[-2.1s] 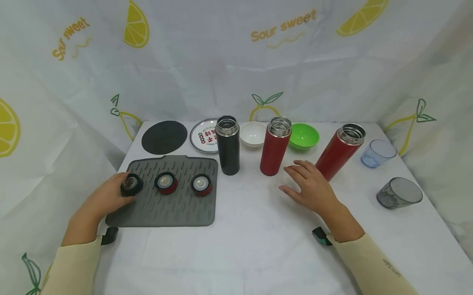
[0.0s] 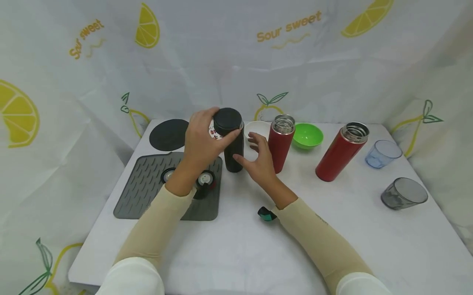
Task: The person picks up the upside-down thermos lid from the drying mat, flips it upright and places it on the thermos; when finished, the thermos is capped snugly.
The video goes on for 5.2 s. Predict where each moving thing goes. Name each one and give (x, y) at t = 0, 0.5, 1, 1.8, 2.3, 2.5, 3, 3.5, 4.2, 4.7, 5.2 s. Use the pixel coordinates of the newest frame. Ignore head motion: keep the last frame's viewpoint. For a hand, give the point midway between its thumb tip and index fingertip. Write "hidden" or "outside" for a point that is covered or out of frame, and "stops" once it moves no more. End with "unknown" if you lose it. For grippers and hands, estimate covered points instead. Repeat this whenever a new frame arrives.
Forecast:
left hand: (235, 122) (236, 114) (238, 117) (236, 117) (221, 116) (223, 117) (233, 114) (238, 115) (233, 117) (228, 116) (240, 117)

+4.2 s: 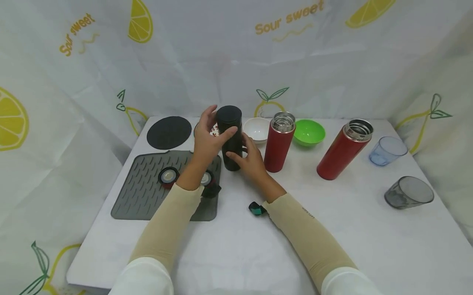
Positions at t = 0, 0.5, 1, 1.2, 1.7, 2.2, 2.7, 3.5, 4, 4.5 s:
red thermos lid with steel top: (169, 177) (169, 177) (169, 177) (169, 177) (169, 177) (169, 177) (170, 173) (254, 177) (264, 168) (282, 115)
left hand: (231, 116) (225, 114) (237, 115) (236, 114) (232, 117) (192, 152) (179, 171) (262, 175) (269, 163) (289, 114)
right hand: (238, 141) (238, 141) (239, 141) (239, 141) (238, 141) (238, 141) (246, 150) (263, 172) (273, 167) (293, 133)

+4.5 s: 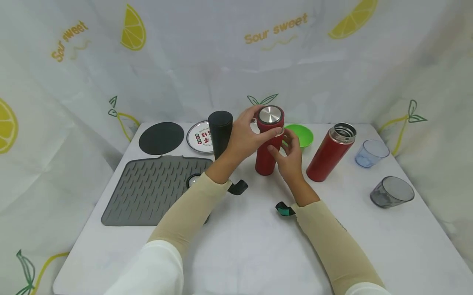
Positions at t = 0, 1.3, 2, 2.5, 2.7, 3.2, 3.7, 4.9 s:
left hand: (279, 118) (276, 119) (279, 117) (284, 117) (276, 120) (282, 119) (277, 123) (272, 132)
right hand: (283, 136) (278, 138) stops

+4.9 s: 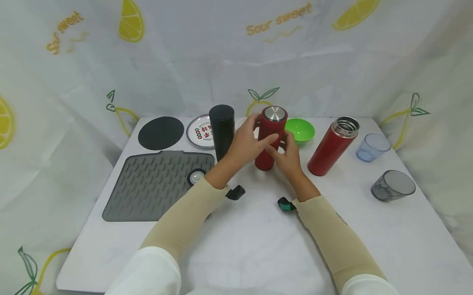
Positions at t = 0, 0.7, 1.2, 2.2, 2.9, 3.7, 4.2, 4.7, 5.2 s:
red thermos lid with steel top: (197, 178) (198, 178) (243, 176) (336, 134) (354, 119) (348, 123) stops
left hand: (275, 127) (204, 178) (248, 179) (341, 136) (361, 119) (355, 120) (357, 121) (344, 120) (354, 119)
right hand: (277, 135) (285, 139) (270, 175) unknown

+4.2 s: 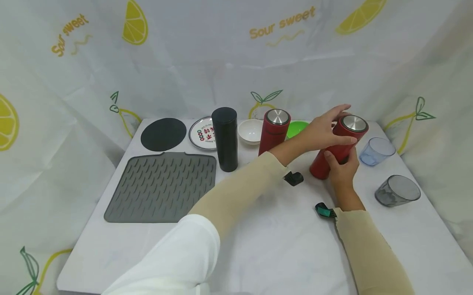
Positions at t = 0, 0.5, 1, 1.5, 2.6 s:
left hand: (361, 124) (347, 123) (358, 122) (363, 126) unknown

